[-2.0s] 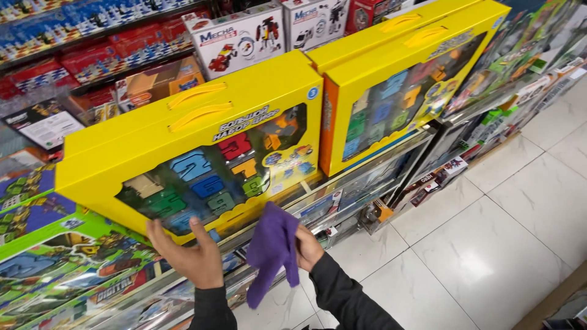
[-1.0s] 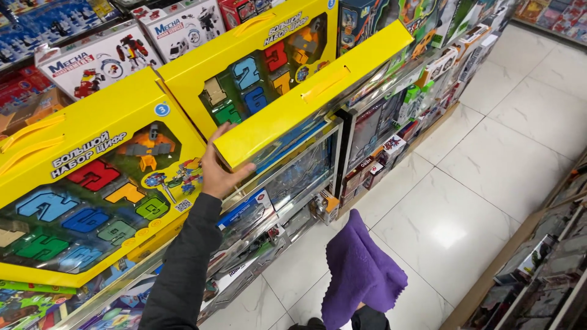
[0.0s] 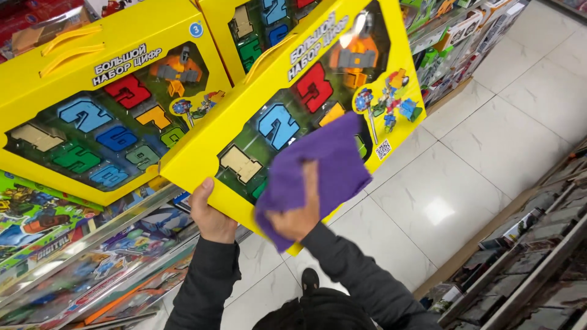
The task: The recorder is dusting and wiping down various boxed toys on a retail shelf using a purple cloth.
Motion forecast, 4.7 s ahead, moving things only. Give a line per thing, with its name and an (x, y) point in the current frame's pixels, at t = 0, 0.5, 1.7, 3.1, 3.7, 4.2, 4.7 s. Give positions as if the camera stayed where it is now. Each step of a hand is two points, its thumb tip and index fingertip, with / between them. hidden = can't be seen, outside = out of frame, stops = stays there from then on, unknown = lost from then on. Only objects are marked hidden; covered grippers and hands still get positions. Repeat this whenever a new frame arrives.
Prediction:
yellow number-robot toy box: (298, 124) (270, 143) (273, 194) (284, 227) (271, 235) (272, 238) (271, 231)
purple cloth: (314, 176) (305, 192) (275, 142) (299, 188) (281, 193) (282, 189) (274, 198)
left hand: (207, 185)/(212, 166) (193, 232)/(192, 210) (212, 275)/(206, 256) (219, 306)/(213, 274) (210, 319)/(202, 286) stops
right hand: (276, 197)/(285, 167) (274, 210)/(287, 189) (242, 145)/(252, 139) (288, 204)/(280, 183) (279, 207)/(266, 189) (278, 201)/(260, 193) (270, 198)/(251, 197)

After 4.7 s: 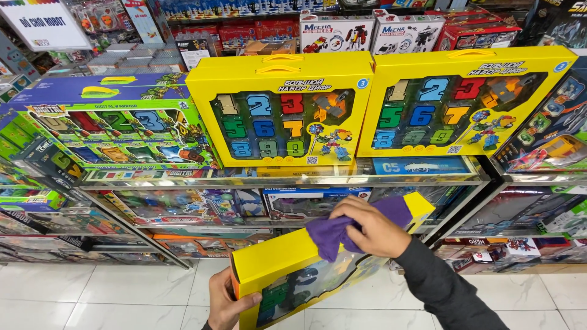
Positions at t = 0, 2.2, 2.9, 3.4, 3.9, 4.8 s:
yellow number-robot toy box: (326, 261) hidden hidden (414, 139) (441, 129) (456, 104)
purple cloth: (356, 227) (387, 186) (371, 264) (418, 251) (416, 213) (420, 185)
right hand: (351, 226)/(338, 217) (388, 191)/(384, 190) (400, 222)/(387, 216) (429, 235)/(417, 231) (426, 197)/(414, 196) (423, 171)/(419, 175)

